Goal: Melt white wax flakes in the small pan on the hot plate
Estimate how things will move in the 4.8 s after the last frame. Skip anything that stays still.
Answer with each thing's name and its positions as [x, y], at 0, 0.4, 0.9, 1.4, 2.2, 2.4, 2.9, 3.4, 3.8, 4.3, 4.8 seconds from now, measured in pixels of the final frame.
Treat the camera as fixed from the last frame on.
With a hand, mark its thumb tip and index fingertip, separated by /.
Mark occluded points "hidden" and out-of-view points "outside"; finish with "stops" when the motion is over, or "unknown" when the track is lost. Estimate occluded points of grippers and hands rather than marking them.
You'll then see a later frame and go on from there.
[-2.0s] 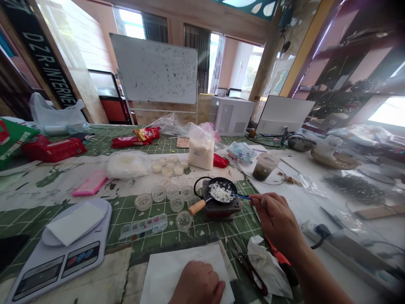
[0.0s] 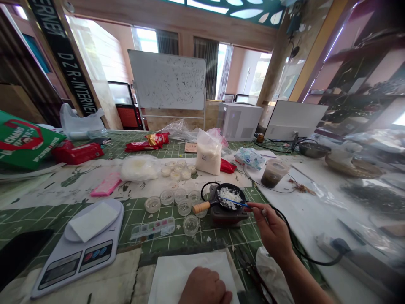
blue stirring spatula: [241, 203] [247, 208] [241, 205] [245, 194] [254, 200] [253, 200] [251, 200] [253, 205] [253, 205] [259, 204] [256, 206]
right hand: [254, 209]/[248, 205] [262, 208]/[256, 208] [253, 212]/[247, 205] [256, 203]/[250, 198] [263, 209]/[258, 204] [261, 210]/[256, 204] [262, 209]/[256, 202] [263, 215]/[258, 209] [270, 214]/[263, 210] [274, 205]/[268, 206] [274, 204]/[267, 205]

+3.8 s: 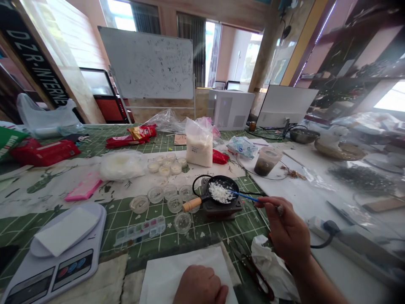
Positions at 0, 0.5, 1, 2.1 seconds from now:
blue stirring spatula: [247, 198] [253, 195] [251, 198] [234, 194]
right hand: [265, 206]/[258, 202] [270, 196]/[262, 196] [269, 194]/[262, 196] [249, 201]/[241, 194]

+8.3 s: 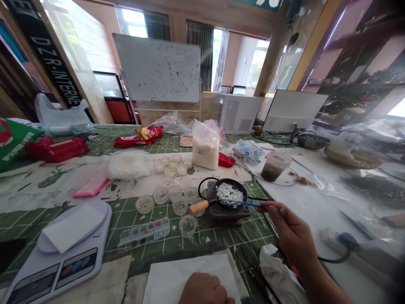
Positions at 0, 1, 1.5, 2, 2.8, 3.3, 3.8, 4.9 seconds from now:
blue stirring spatula: [250, 204] [249, 200] [257, 198] [258, 197] [257, 200] [250, 200] [250, 199] [258, 198]
right hand: [270, 206]/[262, 203] [267, 205]/[260, 201] [278, 201]/[272, 200] [275, 201]/[269, 199] [272, 205]/[264, 202] [269, 205]/[261, 202] [266, 206]/[259, 201] [276, 200]/[270, 199]

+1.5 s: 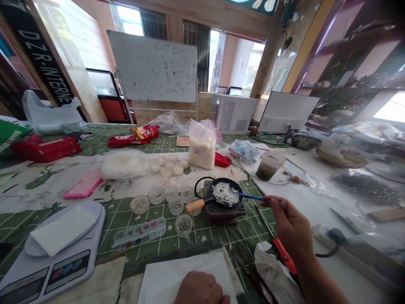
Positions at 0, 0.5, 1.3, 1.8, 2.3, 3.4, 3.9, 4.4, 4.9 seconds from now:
right hand: [272, 199]/[266, 198] [269, 199]/[263, 197] [266, 203]/[259, 200] [263, 203]/[255, 200] [261, 203]/[254, 200] [270, 198]/[264, 198] [267, 200]/[260, 199] [268, 194]/[262, 198] [263, 181]/[259, 188]

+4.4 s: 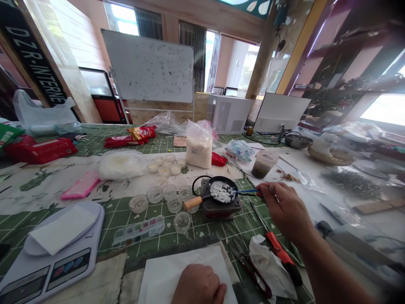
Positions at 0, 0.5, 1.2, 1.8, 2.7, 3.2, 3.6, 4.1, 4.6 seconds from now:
blue stirring spatula: [249, 191] [247, 190] [240, 195] [242, 188] [247, 187] [243, 192] [245, 194] [245, 194] [239, 193]
left hand: [217, 284]/[213, 295] [217, 284]/[213, 294] [216, 282]/[212, 293] [216, 281]/[210, 291] [216, 281]/[210, 292] [216, 274]/[209, 292] [193, 222]/[184, 208] [200, 219]/[193, 205] [196, 215]/[193, 217]
right hand: [261, 189]/[255, 193] [256, 177]/[253, 185] [255, 185]/[251, 191] [256, 184]/[250, 185] [259, 183]/[253, 185] [258, 186]/[253, 187] [260, 192]/[254, 192] [253, 197]/[248, 197] [256, 199]/[250, 197]

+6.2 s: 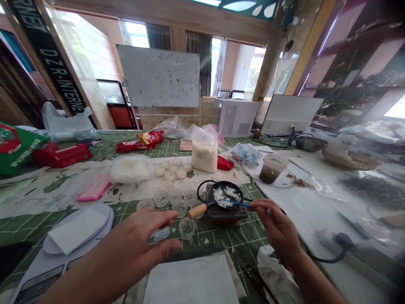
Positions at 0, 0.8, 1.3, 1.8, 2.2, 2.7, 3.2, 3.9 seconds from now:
blue stirring spatula: [242, 203] [259, 200] [252, 201] [244, 204] [250, 206] [241, 203] [236, 208] [239, 205]
left hand: [175, 239]/[177, 215] [196, 217]/[190, 195] [193, 213]/[192, 219] [198, 211]/[197, 209] [198, 211]/[195, 214] [196, 211]/[193, 215] [197, 211]/[193, 215] [196, 212]/[189, 220]
right hand: [262, 208]/[254, 206] [274, 204]/[266, 203] [266, 206]/[259, 205] [261, 212]/[254, 208] [261, 215]/[254, 212] [259, 210]/[252, 206] [256, 216]/[247, 210] [256, 217]/[248, 210]

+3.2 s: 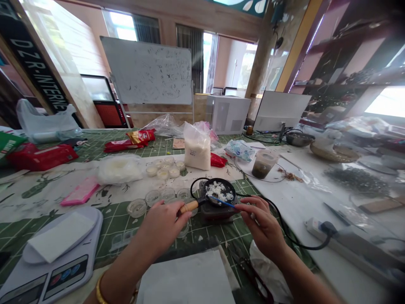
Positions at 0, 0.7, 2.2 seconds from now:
blue stirring spatula: [228, 204] [231, 201] [241, 201]
right hand: [247, 210]/[239, 206] [247, 212]/[240, 205] [256, 206]/[249, 205]

